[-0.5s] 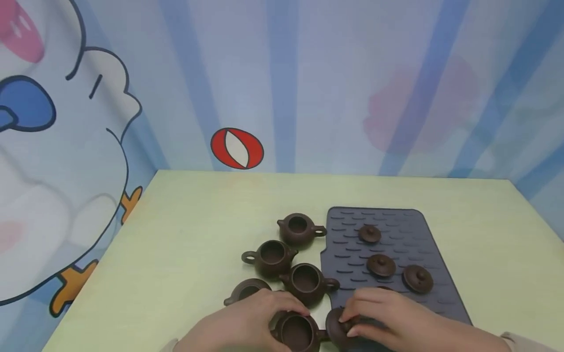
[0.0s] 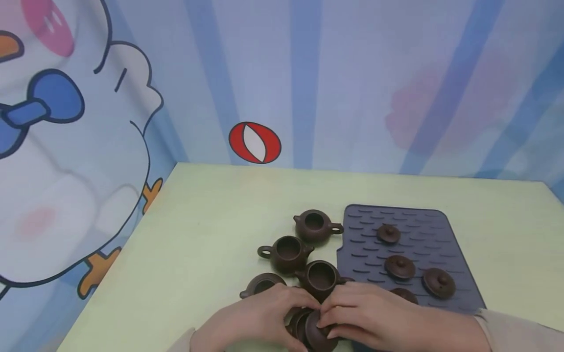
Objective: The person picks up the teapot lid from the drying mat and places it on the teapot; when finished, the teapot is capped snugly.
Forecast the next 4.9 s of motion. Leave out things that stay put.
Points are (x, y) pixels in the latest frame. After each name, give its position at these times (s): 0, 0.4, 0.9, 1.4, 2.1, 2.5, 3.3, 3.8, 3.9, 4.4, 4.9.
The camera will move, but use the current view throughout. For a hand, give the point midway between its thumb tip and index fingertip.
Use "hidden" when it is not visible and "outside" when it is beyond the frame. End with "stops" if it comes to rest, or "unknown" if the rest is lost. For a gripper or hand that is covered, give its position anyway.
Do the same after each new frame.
brown clay teapot lid: (403, 294) (403, 294) (403, 294) (403, 294) (403, 294) (403, 294) (401, 298) (373, 290) (364, 290) (306, 290) (268, 288)
left hand: (313, 319) (312, 321) (316, 324) (310, 324) (272, 285) stops
right hand: (321, 321) (308, 320) (307, 325) (310, 324) (363, 307) (387, 296) (392, 288) (365, 283) (356, 281) (303, 282) (266, 281)

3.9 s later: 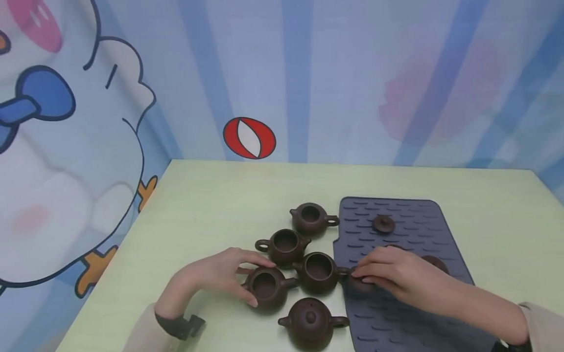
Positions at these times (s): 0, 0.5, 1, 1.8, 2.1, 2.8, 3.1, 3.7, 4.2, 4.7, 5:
brown clay teapot lid: (360, 280) (303, 281) (266, 280) (264, 284) (265, 284) hidden hidden hidden hidden hidden hidden
brown clay teapot lid: (434, 264) (434, 264) (434, 264) (434, 264) (434, 264) (434, 264) (434, 264) (434, 264) (433, 265) (415, 258) (390, 256)
left hand: (267, 275) (268, 275) (268, 277) (268, 277) (268, 276) (307, 255) (319, 257) stops
right hand: (353, 272) (300, 274) (264, 274) (262, 278) (265, 273) (329, 252) (357, 248) (416, 256) (420, 261) (405, 255) (381, 255)

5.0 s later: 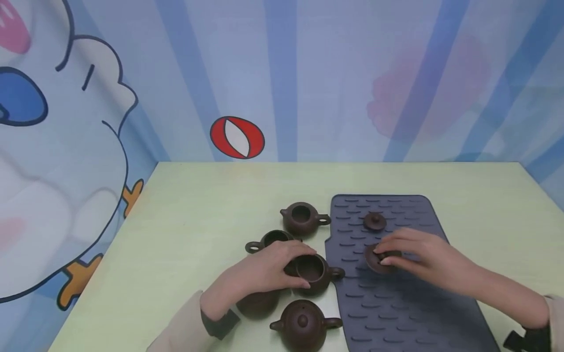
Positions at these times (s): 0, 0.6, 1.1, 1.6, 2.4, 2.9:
brown clay teapot lid: (380, 258) (328, 260) (311, 266) stops
left hand: (310, 263) (310, 261) (309, 262) (308, 264) (280, 242) (277, 239)
right hand: (372, 254) (325, 254) (308, 260) (308, 260) (359, 248) (373, 243)

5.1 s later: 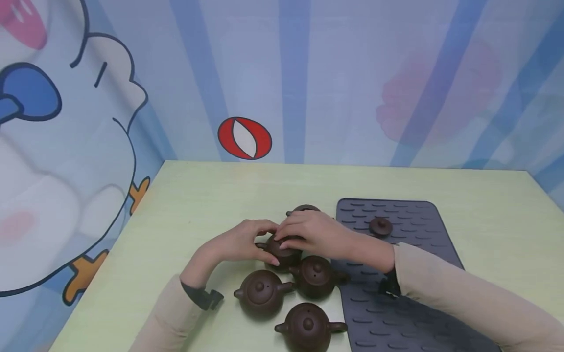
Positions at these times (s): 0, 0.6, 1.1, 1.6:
left hand: (282, 244) (283, 243) (283, 241) (286, 212)
right hand: (278, 239) (278, 239) (291, 237) (310, 234)

